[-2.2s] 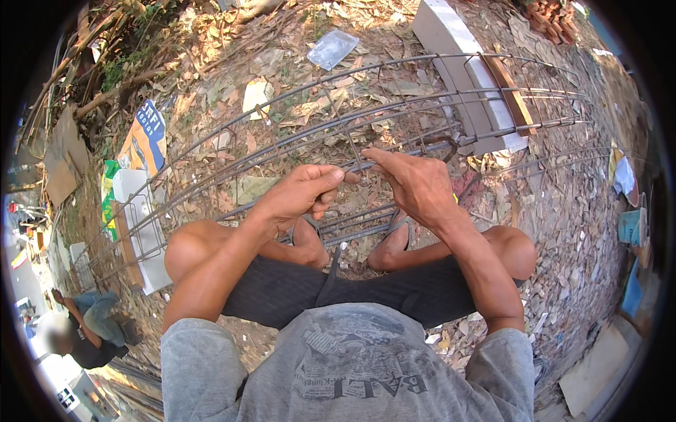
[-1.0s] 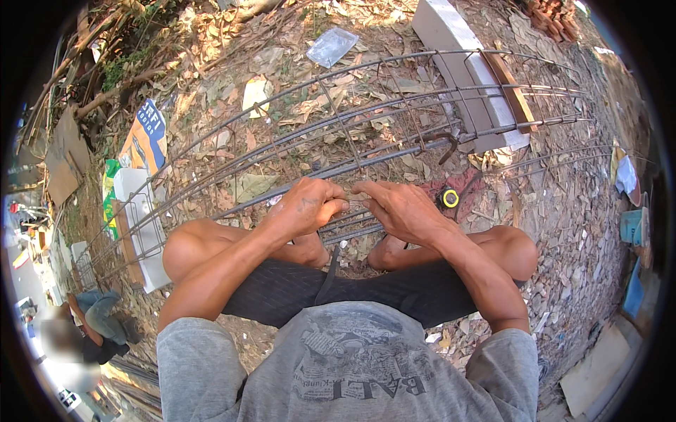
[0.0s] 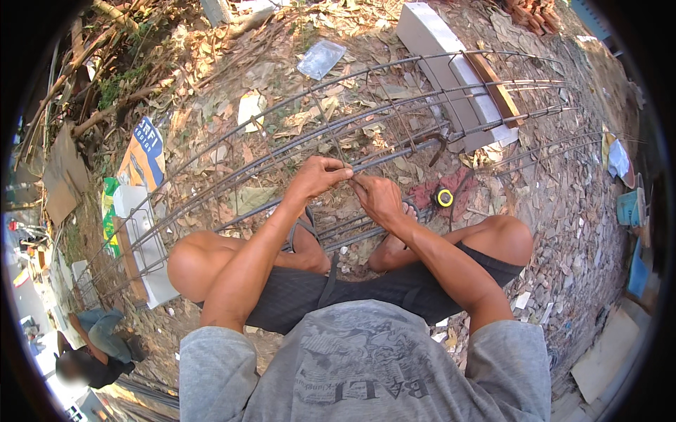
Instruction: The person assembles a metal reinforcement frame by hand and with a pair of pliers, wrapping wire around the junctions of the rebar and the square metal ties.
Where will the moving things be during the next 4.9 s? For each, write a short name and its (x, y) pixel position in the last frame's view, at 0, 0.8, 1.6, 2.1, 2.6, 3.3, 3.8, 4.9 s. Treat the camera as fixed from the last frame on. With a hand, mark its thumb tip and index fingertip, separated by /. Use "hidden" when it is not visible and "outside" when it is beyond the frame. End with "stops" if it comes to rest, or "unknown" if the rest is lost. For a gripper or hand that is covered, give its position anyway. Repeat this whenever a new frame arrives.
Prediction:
thin tie wire: (352, 176) (365, 167) (333, 164) (351, 168) (354, 174) (356, 175) (356, 175) (357, 182)
right hand: (354, 185)/(354, 180) (385, 172)/(390, 170) (337, 163)/(348, 160) (354, 166)/(361, 165) (356, 175)/(357, 175) (357, 179)/(364, 181) (362, 188)/(364, 187) (367, 210)/(365, 190)

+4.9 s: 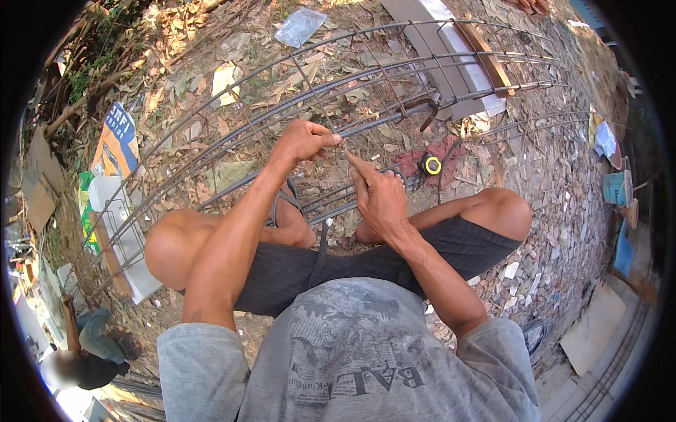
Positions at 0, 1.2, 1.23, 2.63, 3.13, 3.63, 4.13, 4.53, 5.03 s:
thin tie wire: (345, 149) (333, 157) (334, 156) (340, 142) (325, 136) (308, 130) (339, 139) stops
right hand: (358, 178)/(355, 157) (316, 165)/(314, 154) (314, 166)/(312, 155) (348, 148)/(345, 141) (300, 138)/(301, 136) (297, 122)/(322, 130) (344, 139)/(354, 139) (339, 145)/(340, 157) (342, 147)/(341, 148)

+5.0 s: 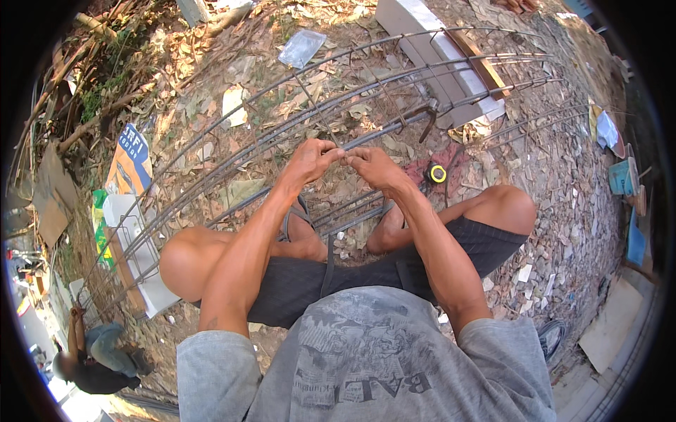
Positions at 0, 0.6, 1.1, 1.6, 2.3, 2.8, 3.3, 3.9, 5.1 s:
rusty metal pliers: (425, 112) (425, 112) (425, 112) (425, 112) (425, 112) (425, 112) (425, 112) (425, 112) (573, 106)
thin tie wire: (344, 155) (348, 166) (360, 163) (338, 158) (343, 161) (342, 167) (338, 157) (341, 151) (346, 146)
left hand: (343, 152)/(336, 159) (341, 153)/(335, 159) (337, 151)/(330, 159) (334, 151)/(327, 161) (340, 160)/(333, 169) (342, 167)/(337, 173) (338, 155)/(331, 160) (340, 145)/(335, 153) (345, 146)/(338, 154)
right hand: (346, 160)/(345, 161) (359, 176)/(358, 188) (390, 177)/(399, 178) (407, 165)/(413, 139) (406, 232)/(399, 239) (396, 196)/(394, 202) (390, 192)/(397, 193) (500, 202)/(493, 196) (535, 77)/(518, 48)

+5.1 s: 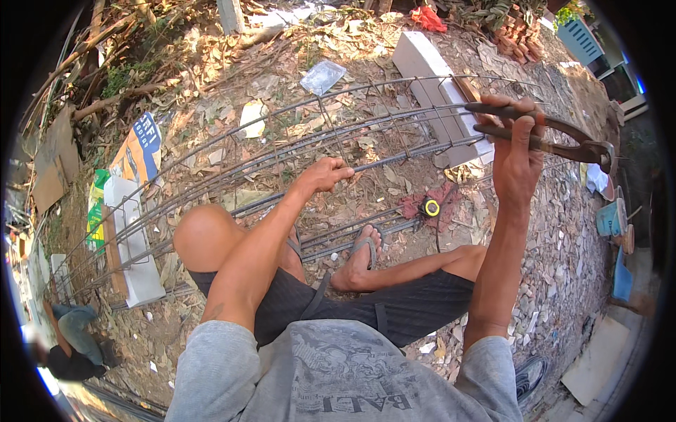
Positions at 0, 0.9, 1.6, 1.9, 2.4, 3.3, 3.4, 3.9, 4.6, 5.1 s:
rusty metal pliers: (549, 135) (375, 199) (378, 208) (380, 203) (379, 210) (379, 201) (380, 203) (375, 210) (379, 209) (377, 199)
right hand: (521, 115)/(510, 94) (394, 221)/(389, 184) (374, 233)/(384, 209) (384, 224)/(397, 218) (383, 216)/(379, 216) (387, 225)/(402, 206) (383, 225)/(399, 213) (372, 230)/(377, 224) (381, 227)/(386, 233) (389, 227)/(404, 204)

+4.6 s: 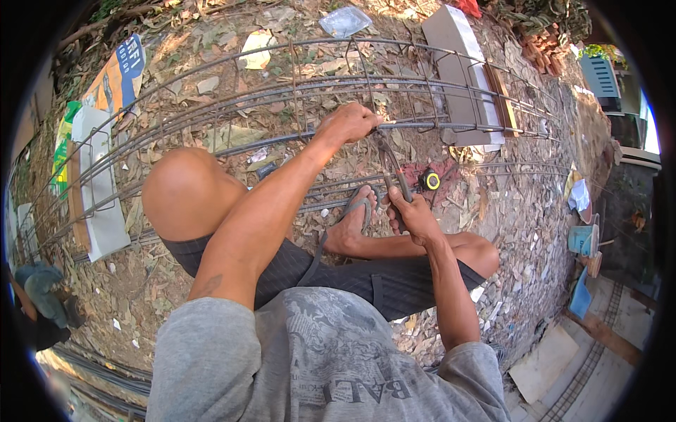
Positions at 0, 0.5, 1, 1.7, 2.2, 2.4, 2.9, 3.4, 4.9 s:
rusty metal pliers: (392, 172) (393, 162) (372, 189) (406, 114) (400, 128) stops
thin tie wire: (378, 126) (372, 123) (348, 160) (361, 156) (375, 159) (383, 161) (390, 158) (362, 146) (408, 136)
left hand: (383, 118)/(365, 130) (377, 114)/(358, 127) (347, 160)/(351, 164) (358, 152)/(364, 157) (371, 153)/(378, 169) (378, 157)/(385, 170) (383, 163)/(391, 162) (358, 120)/(357, 111) (341, 137)/(347, 80)
right hand: (390, 191)/(391, 198) (400, 194)/(419, 173) (376, 198)/(369, 193) (413, 107)/(416, 111) (390, 160)/(375, 161) (400, 158)/(384, 157) (405, 155)/(391, 143) (369, 167)/(370, 153) (411, 163)/(411, 143)

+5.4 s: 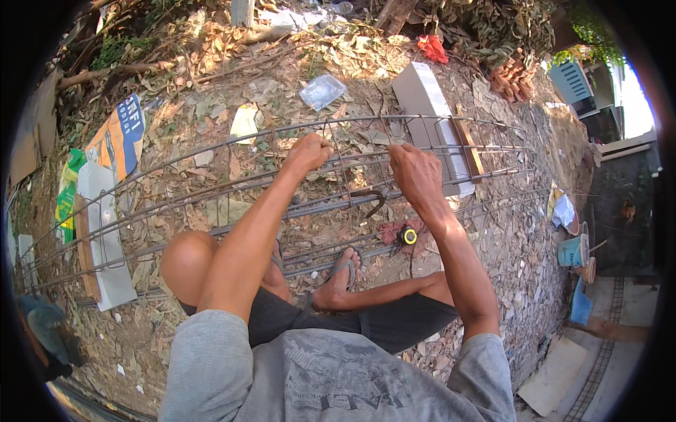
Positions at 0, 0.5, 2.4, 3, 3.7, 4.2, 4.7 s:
thin tie wire: (386, 149) (350, 148) (349, 156) (345, 174) (322, 174) (343, 152) (315, 149)
left hand: (330, 153)/(329, 146) (346, 160)/(341, 163) (350, 154)/(345, 165) (351, 162)/(344, 164) (340, 163)/(331, 172) (346, 160)/(337, 165) (343, 162)/(334, 163)
right hand: (396, 155)/(395, 152) (363, 143)/(365, 144) (354, 156)/(356, 156) (341, 188)/(344, 185) (309, 186)/(316, 185) (340, 139)/(340, 139) (312, 130)/(320, 145)

